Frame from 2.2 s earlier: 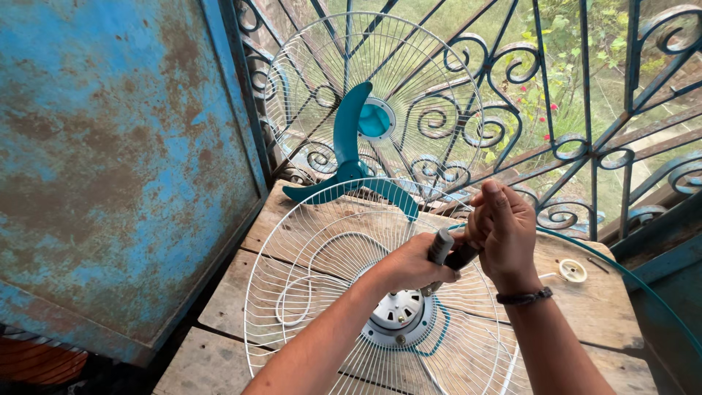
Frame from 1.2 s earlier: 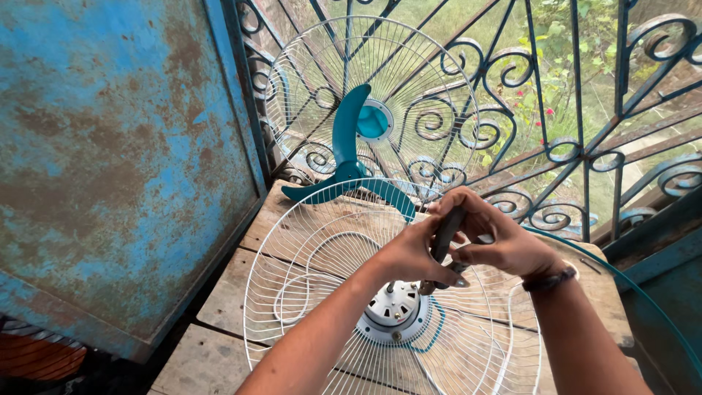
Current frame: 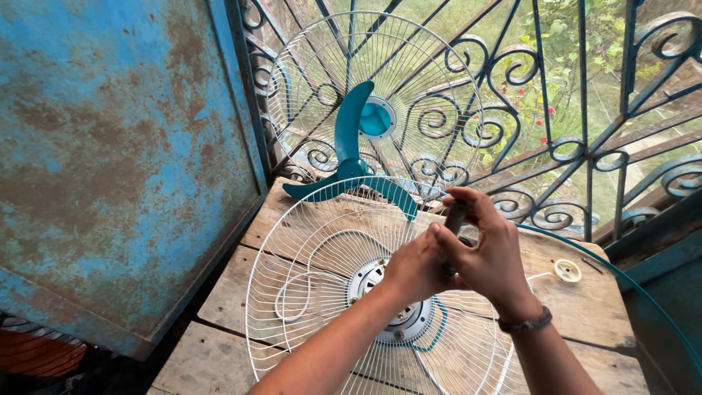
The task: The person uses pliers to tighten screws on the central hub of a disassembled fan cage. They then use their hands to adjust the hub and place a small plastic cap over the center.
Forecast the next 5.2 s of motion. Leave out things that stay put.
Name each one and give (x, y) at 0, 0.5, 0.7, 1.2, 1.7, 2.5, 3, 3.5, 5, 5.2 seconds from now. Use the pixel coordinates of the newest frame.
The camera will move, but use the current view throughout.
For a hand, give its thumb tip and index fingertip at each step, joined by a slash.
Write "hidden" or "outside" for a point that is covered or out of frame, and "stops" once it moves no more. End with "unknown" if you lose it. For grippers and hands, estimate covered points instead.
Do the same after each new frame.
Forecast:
dark metal pliers: (453, 236) (446, 240) (449, 239) (442, 237) (417, 217) (325, 246) (329, 243) (342, 234) (384, 214) (388, 219)
left hand: (470, 288)/(451, 248) (469, 257)/(457, 247) (465, 248)/(446, 241) (475, 271)/(433, 233) (397, 153)/(393, 181) (255, 209)/(276, 240) (267, 208)/(285, 238) (285, 197)/(299, 219) (399, 195)/(390, 207) (407, 222)/(403, 180)
right hand: (438, 232)/(453, 195) (452, 214)/(455, 185) (434, 219)/(465, 183) (453, 198)/(454, 185) (447, 258)/(444, 260) (421, 290)/(417, 272) (424, 289)/(422, 282) (421, 287)/(414, 269) (418, 166)/(409, 195) (417, 172)/(412, 199)

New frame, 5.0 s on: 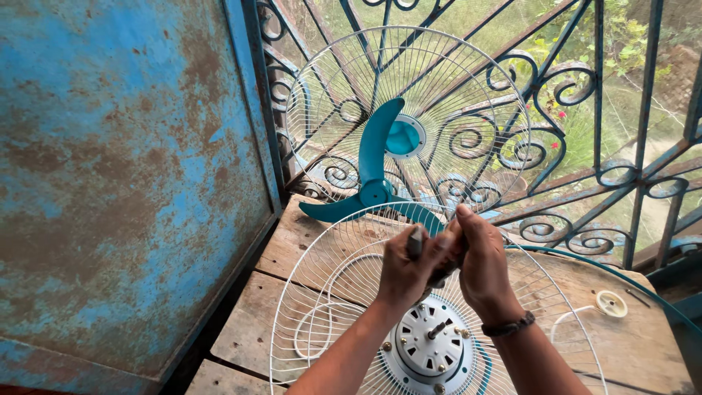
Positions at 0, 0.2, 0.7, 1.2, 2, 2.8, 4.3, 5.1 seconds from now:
dark metal pliers: (428, 261) (434, 269) (439, 258) (434, 258) (443, 264) (442, 248) (440, 254) (435, 256)
left hand: (447, 242)/(433, 252) (460, 277)/(448, 221) (456, 282)/(459, 260) (442, 305)/(447, 254) (458, 303)/(445, 267) (465, 292)/(433, 240) (444, 265)/(425, 263) (459, 286)/(421, 228)
right hand: (469, 208)/(458, 240) (471, 218)/(462, 247) (416, 245)/(460, 200) (431, 274)/(431, 225) (480, 237)/(444, 220) (414, 233)/(450, 190) (406, 250)/(448, 201) (437, 214)/(427, 202)

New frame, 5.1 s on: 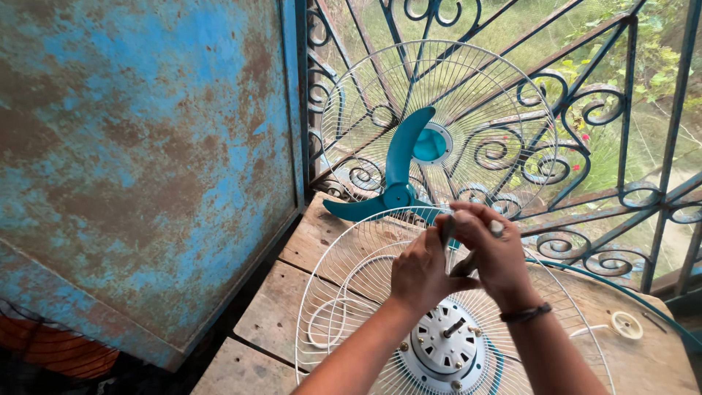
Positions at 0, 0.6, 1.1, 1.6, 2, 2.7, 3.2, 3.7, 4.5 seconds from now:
dark metal pliers: (457, 255) (374, 225) (359, 257) (367, 255) (365, 257) (370, 259) (414, 289) (411, 312) (421, 325)
left hand: (479, 285)/(446, 228) (385, 212)/(382, 204) (372, 238)/(369, 234) (385, 240)/(381, 240) (384, 240)/(380, 241) (389, 240)/(386, 243) (420, 261)/(430, 259) (398, 262)/(408, 285) (405, 282)/(430, 303)
right hand: (463, 215)/(453, 204) (433, 272)/(442, 278) (431, 296)/(441, 297) (426, 291)/(438, 290) (425, 295)/(441, 296) (422, 295)/(424, 282) (456, 237)/(440, 242) (470, 292)/(465, 326) (441, 306)/(451, 280)

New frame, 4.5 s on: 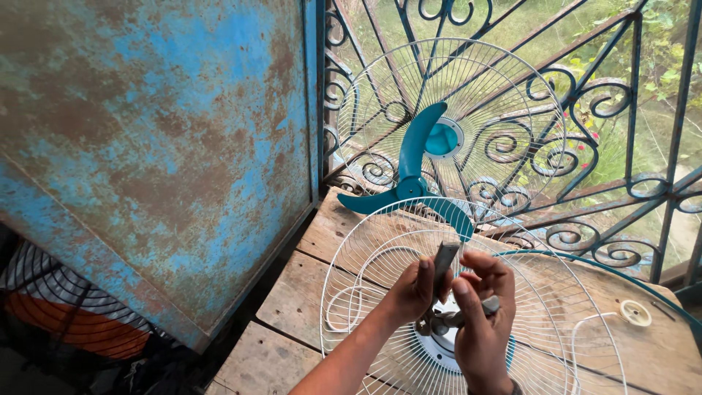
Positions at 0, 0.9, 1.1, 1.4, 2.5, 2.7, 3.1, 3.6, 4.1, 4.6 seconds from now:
dark metal pliers: (441, 302) (443, 298) (443, 296) (448, 297) (444, 280) (437, 281) (437, 286) (441, 283) (433, 286) (427, 270)
left hand: (425, 261)/(447, 284) (442, 330)/(455, 302) (458, 324)/(461, 303) (468, 326)/(459, 291) (449, 305)/(441, 281) (456, 320)/(442, 267) (459, 315)/(453, 294) (452, 310)/(446, 287) (458, 307)/(431, 278) (439, 300)/(413, 247)
right hand: (462, 281)/(471, 258) (460, 272)/(425, 257) (464, 284)/(424, 273) (442, 279)/(434, 235) (419, 281)/(453, 230) (422, 291)/(427, 231) (447, 264)/(419, 244) (405, 290)/(434, 229) (427, 272)/(430, 225) (425, 281)/(417, 215)

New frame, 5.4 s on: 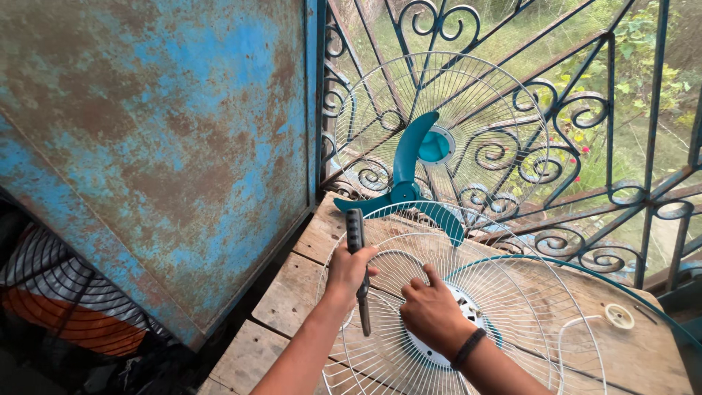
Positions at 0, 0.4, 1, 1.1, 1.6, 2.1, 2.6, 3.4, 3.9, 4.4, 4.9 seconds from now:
dark metal pliers: (360, 274) (364, 283) (373, 292) (375, 292) (470, 301) outside outside outside stops
left hand: (375, 246)/(369, 250) (382, 255)/(374, 259) (385, 247)/(379, 261) (382, 245)/(380, 258) (473, 247)/(472, 254) outside outside (579, 297)/(587, 284) (415, 283)/(418, 275) (414, 280)/(417, 276) (405, 308)/(412, 282)
right hand: (408, 315)/(421, 322) (420, 324)/(423, 325) (415, 313)/(424, 321) (415, 312)/(419, 320) (500, 295)/(490, 280) outside outside (577, 297)/(575, 285) (474, 302)/(474, 291) (416, 324)/(421, 329) (413, 312)/(411, 314)

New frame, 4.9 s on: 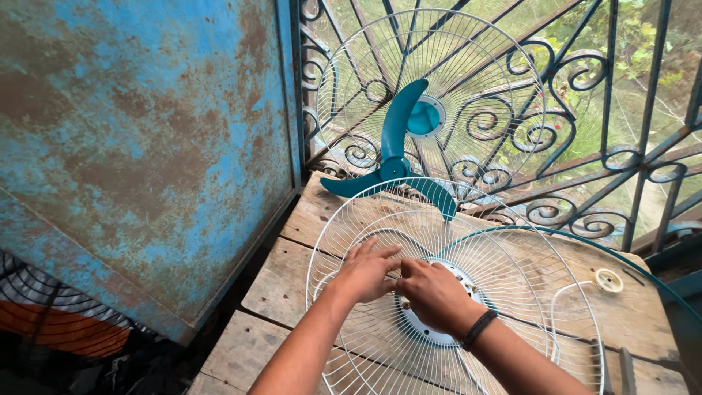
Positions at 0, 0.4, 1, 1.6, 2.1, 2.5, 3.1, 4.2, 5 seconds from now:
right hand: (407, 293)/(406, 295) (399, 293)/(395, 300) (401, 293)/(400, 297) (406, 292)/(414, 298) (411, 295)/(414, 303) (410, 299)/(416, 299) (404, 292)/(390, 295) (415, 298)/(421, 303) (412, 293)/(386, 296)

